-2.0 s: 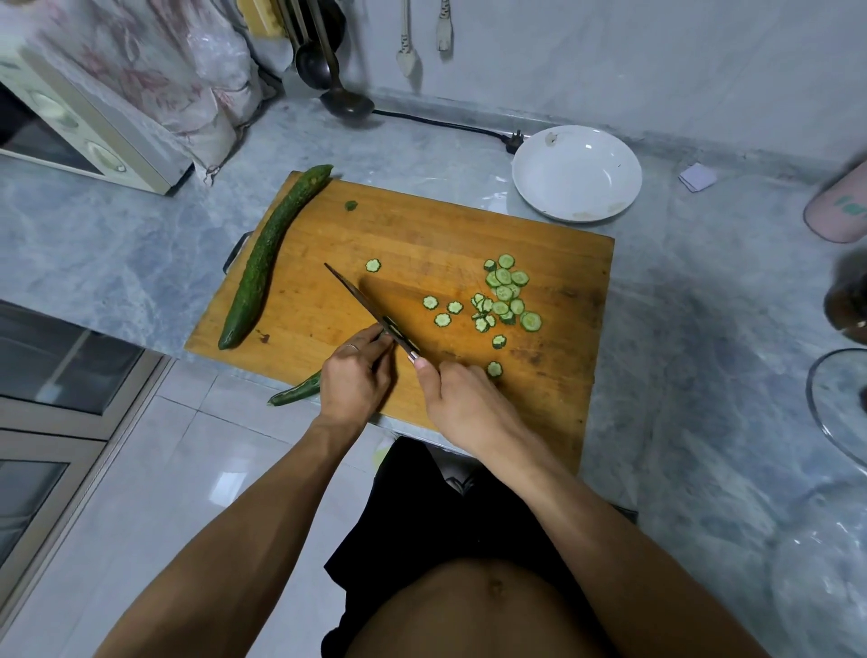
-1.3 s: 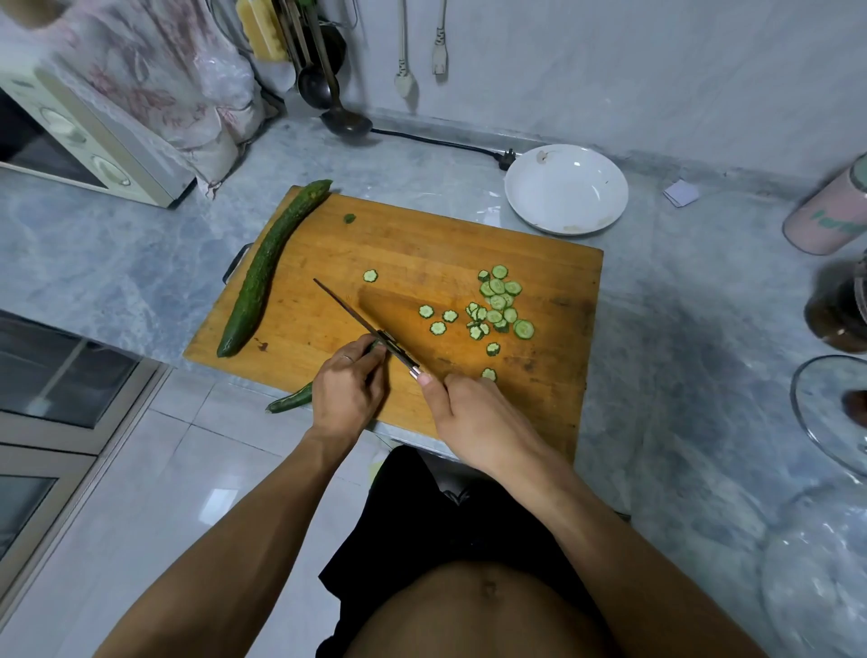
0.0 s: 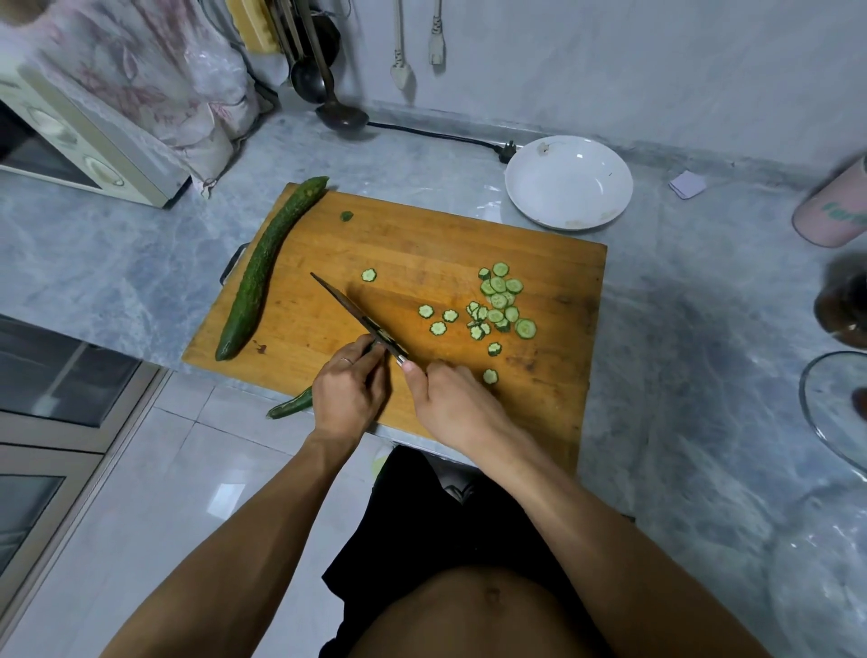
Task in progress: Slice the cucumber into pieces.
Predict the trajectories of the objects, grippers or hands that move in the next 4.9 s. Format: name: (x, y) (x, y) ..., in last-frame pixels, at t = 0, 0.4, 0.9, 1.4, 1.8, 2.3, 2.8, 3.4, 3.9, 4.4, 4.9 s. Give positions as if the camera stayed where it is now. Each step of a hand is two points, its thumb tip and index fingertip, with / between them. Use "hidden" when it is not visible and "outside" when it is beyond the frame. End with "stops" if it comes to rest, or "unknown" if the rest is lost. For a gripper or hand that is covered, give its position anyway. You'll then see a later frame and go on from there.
cleaver with patterned dark blade: (368, 324) (374, 331) (368, 330) (375, 325) (371, 335) (369, 326) (370, 332) (360, 329) (400, 312) (365, 338) (364, 329)
right hand: (405, 355)/(422, 395) (420, 368)/(443, 413) (411, 365)/(432, 408) (419, 354)/(443, 400) (420, 366)/(447, 416) (409, 355)/(429, 398) (420, 366)/(447, 412) (402, 365)/(422, 404) (440, 342)/(457, 397) (410, 370)/(435, 420) (404, 360)/(420, 402)

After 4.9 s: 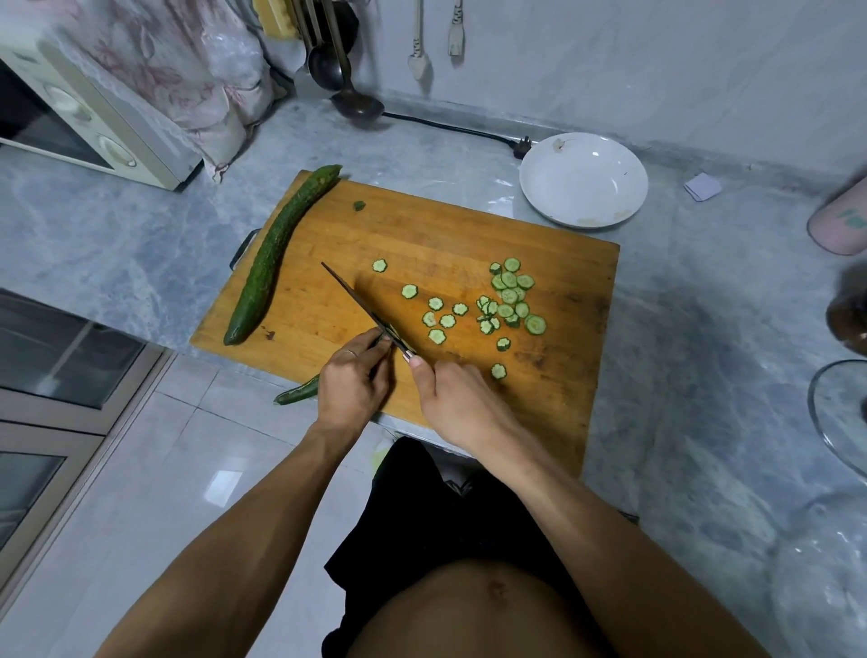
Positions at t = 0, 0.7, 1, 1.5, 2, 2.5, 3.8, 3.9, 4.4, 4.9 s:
cleaver with patterned dark blade: (377, 319) (376, 324) (375, 325) (372, 317) (420, 305) (487, 328) (498, 331) (491, 333) (482, 298) (492, 340)
partly sliced cucumber: (312, 388) (310, 389) (312, 387) (311, 388) (312, 388) (376, 351) stops
left hand: (384, 358)/(387, 347) (383, 356)/(386, 347) (382, 353)/(386, 349) (382, 356)/(385, 347) (379, 353)/(385, 339) (453, 331)/(473, 322) (453, 291)/(478, 298) (447, 299)/(482, 296) (377, 278)/(391, 263) (401, 311)/(412, 280)
right hand: (415, 351)/(430, 394) (425, 359)/(446, 409) (420, 364)/(443, 409) (410, 351)/(428, 396) (456, 328)/(467, 388) (501, 364)/(533, 371) (512, 369)/(549, 374) (508, 370)/(543, 373) (526, 345)/(555, 385) (552, 361)/(550, 416)

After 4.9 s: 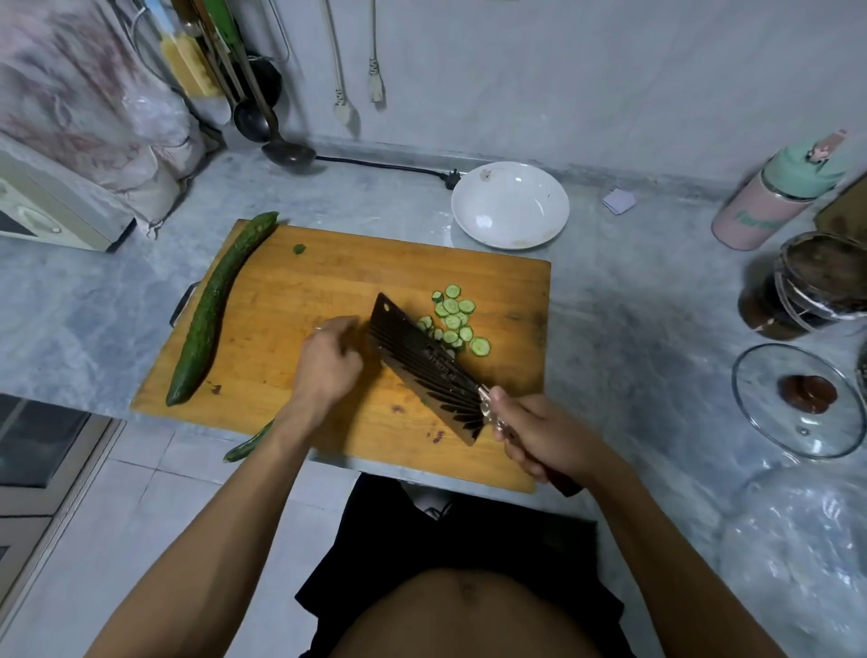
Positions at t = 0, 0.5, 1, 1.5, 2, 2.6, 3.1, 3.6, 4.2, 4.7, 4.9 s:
cleaver with patterned dark blade: (433, 372) (442, 334) (401, 333) (355, 366) (355, 362) (352, 359) (354, 370) (347, 357) (356, 366) (350, 371) (337, 360)
partly sliced cucumber: (260, 440) (278, 429) (281, 421) stops
pile of cucumber slices: (451, 323) (459, 301) (439, 326) stops
left hand: (347, 351)/(355, 320) (346, 399)/(340, 367) (358, 383)/(350, 368) (352, 376)/(352, 367) (354, 376)/(356, 366) (353, 383)/(357, 372) (353, 384)/(359, 375) (353, 386)/(356, 375) (355, 382)/(357, 376) (355, 384)/(360, 377) (351, 389)/(361, 381)
right hand: (491, 385)/(497, 438) (488, 329)/(499, 379) (439, 362)/(460, 408) (403, 405)/(439, 438) (401, 398)/(432, 438) (391, 390)/(416, 426) (397, 408)/(428, 445) (381, 386)/(408, 426) (400, 399)/(433, 442) (393, 409)/(424, 451) (373, 396)/(402, 430)

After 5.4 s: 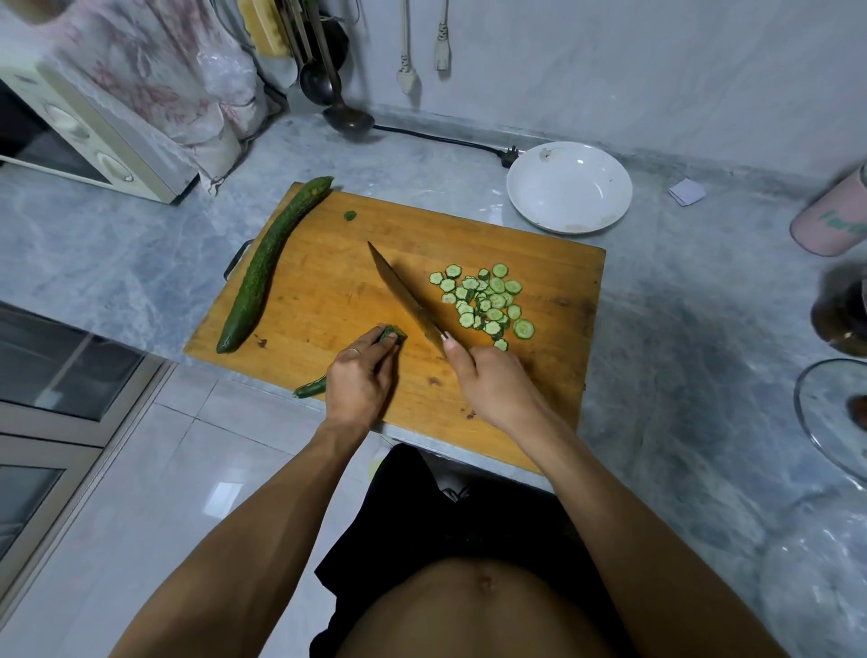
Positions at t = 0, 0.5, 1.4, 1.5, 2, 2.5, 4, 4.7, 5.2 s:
cleaver with patterned dark blade: (413, 304) (388, 327) (384, 319) (389, 320) (399, 315) (388, 329) (387, 333) (376, 323) (442, 300)
right hand: (447, 336)/(470, 386) (431, 364)/(463, 407) (418, 352)/(443, 396) (420, 353)/(441, 393) (439, 351)/(458, 400) (425, 365)/(455, 406) (428, 371)/(458, 411) (409, 359)/(445, 400) (480, 342)/(516, 387)

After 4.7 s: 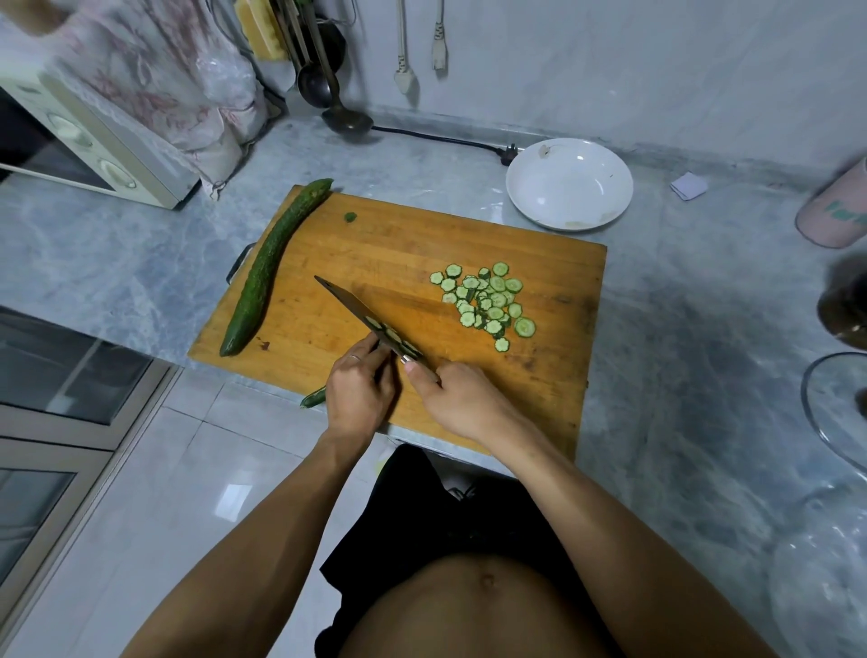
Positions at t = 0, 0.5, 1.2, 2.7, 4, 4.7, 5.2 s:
cleaver with patterned dark blade: (374, 323) (440, 299) (479, 344) (493, 344) (403, 341) (405, 327) (408, 320)
left hand: (385, 363)/(393, 349) (382, 350)/(390, 329) (457, 317)/(479, 312) (450, 305)/(491, 291) (404, 348)/(401, 343) (403, 347)/(403, 336) (403, 349)/(401, 336)
right hand: (408, 358)/(444, 399) (479, 341)/(516, 385) (489, 376)/(531, 389) (502, 383)/(542, 387) (448, 384)/(481, 427) (449, 366)/(482, 416) (449, 356)/(485, 407)

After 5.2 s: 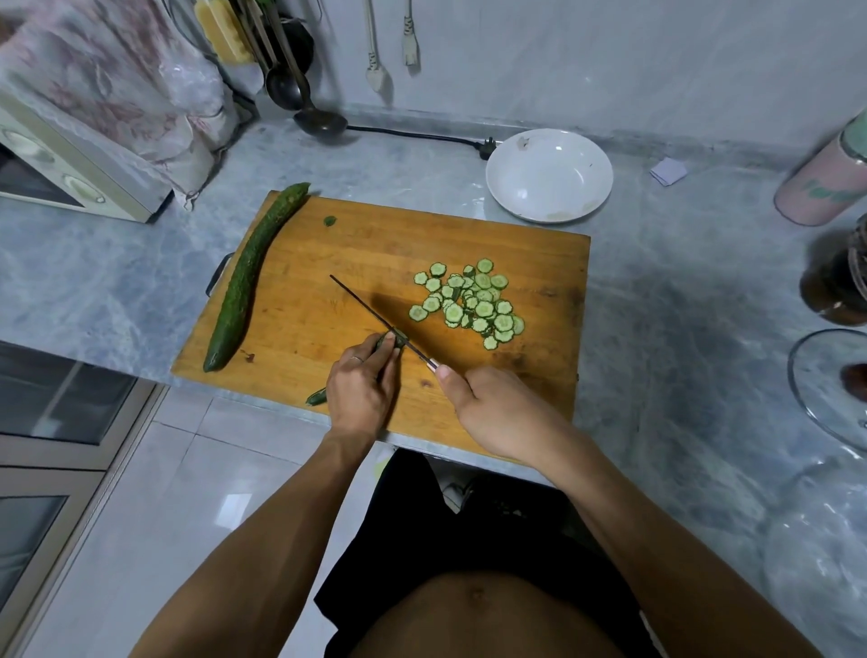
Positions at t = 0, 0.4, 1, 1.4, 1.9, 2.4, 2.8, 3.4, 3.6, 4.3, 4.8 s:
right hand: (437, 362)/(476, 410) (427, 359)/(433, 396) (440, 373)/(468, 427) (436, 364)/(467, 416) (434, 362)/(460, 408) (435, 377)/(465, 426) (432, 370)/(463, 419) (430, 362)/(435, 407) (430, 367)/(448, 420) (419, 361)/(448, 412) (425, 357)/(451, 417)

